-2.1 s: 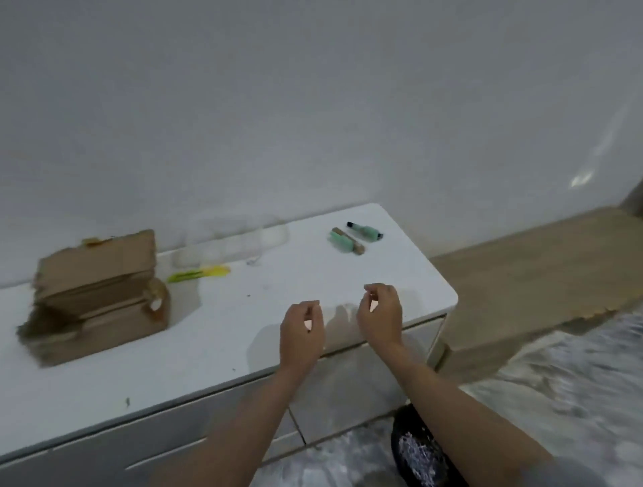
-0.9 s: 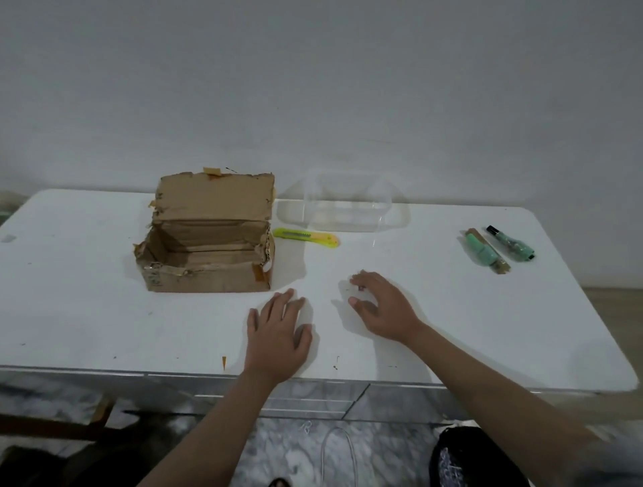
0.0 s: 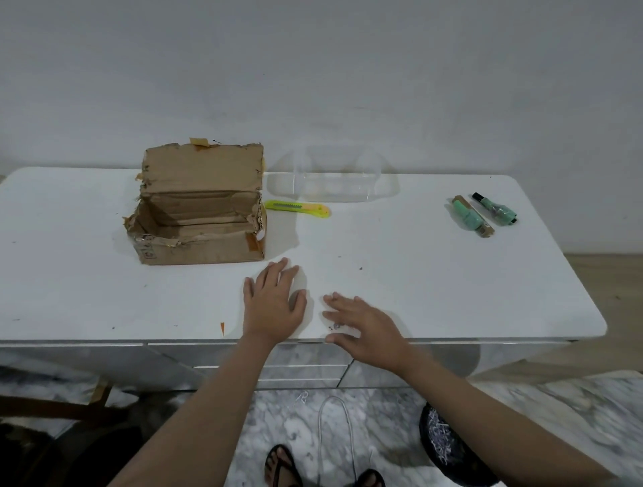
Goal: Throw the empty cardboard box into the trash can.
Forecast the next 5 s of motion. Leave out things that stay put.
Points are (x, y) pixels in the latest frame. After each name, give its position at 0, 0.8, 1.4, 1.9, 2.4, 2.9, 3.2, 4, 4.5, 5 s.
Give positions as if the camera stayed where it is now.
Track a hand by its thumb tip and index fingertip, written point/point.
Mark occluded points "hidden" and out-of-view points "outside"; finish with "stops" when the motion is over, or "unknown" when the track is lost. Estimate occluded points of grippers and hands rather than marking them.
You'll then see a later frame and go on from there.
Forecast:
brown cardboard box: (199, 208) (199, 208) (199, 208) (199, 208) (199, 208) (199, 208) (199, 208) (227, 217) (235, 233) (247, 224)
left hand: (301, 290)/(296, 269) (300, 292)/(293, 271) (467, 312)/(458, 288) (509, 318)/(494, 294) (508, 317)/(492, 294) (505, 312)/(490, 289) (416, 265)/(407, 249) (149, 180)/(130, 181) (139, 192)/(149, 190) (164, 197)/(154, 185)
right hand: (324, 335)/(322, 309) (405, 318)/(410, 307) (546, 391)/(554, 387) (600, 433)/(587, 428) (569, 440)/(574, 436) (613, 365)/(597, 385) (507, 260)/(504, 276) (241, 167)/(272, 170) (247, 180)/(240, 182) (272, 203)/(265, 186)

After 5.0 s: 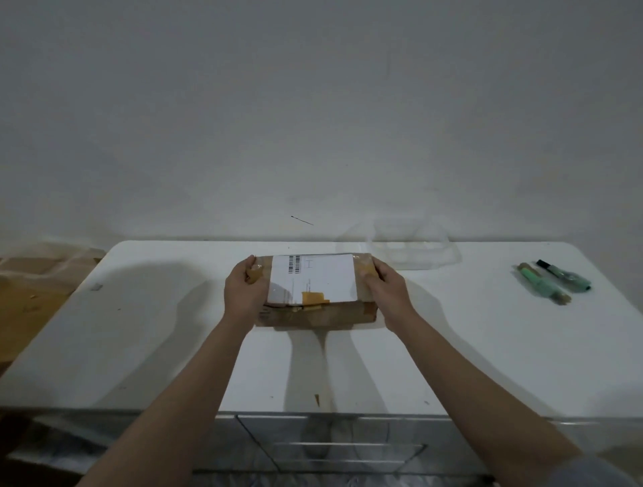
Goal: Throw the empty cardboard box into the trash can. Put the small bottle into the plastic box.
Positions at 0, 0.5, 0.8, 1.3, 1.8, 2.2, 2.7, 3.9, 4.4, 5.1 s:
brown cardboard box: (314, 290) (605, 368) outside outside outside outside hidden hidden hidden hidden
pair of small green-wrapped bottles: (553, 280) (553, 280) (553, 280) (553, 280) (553, 280) (553, 280) (553, 280) (503, 256) (409, 230) (404, 241)
left hand: (268, 271)/(255, 259) (584, 330)/(557, 310) outside outside outside outside (463, 285)/(446, 273) (403, 242)/(371, 234) (398, 244)/(368, 227) (402, 239)/(368, 223)
right hand: (363, 275)/(357, 260) outside outside outside outside outside (563, 300)/(571, 283) (494, 259)/(501, 248) (401, 239)/(399, 227) (428, 216)/(427, 210)

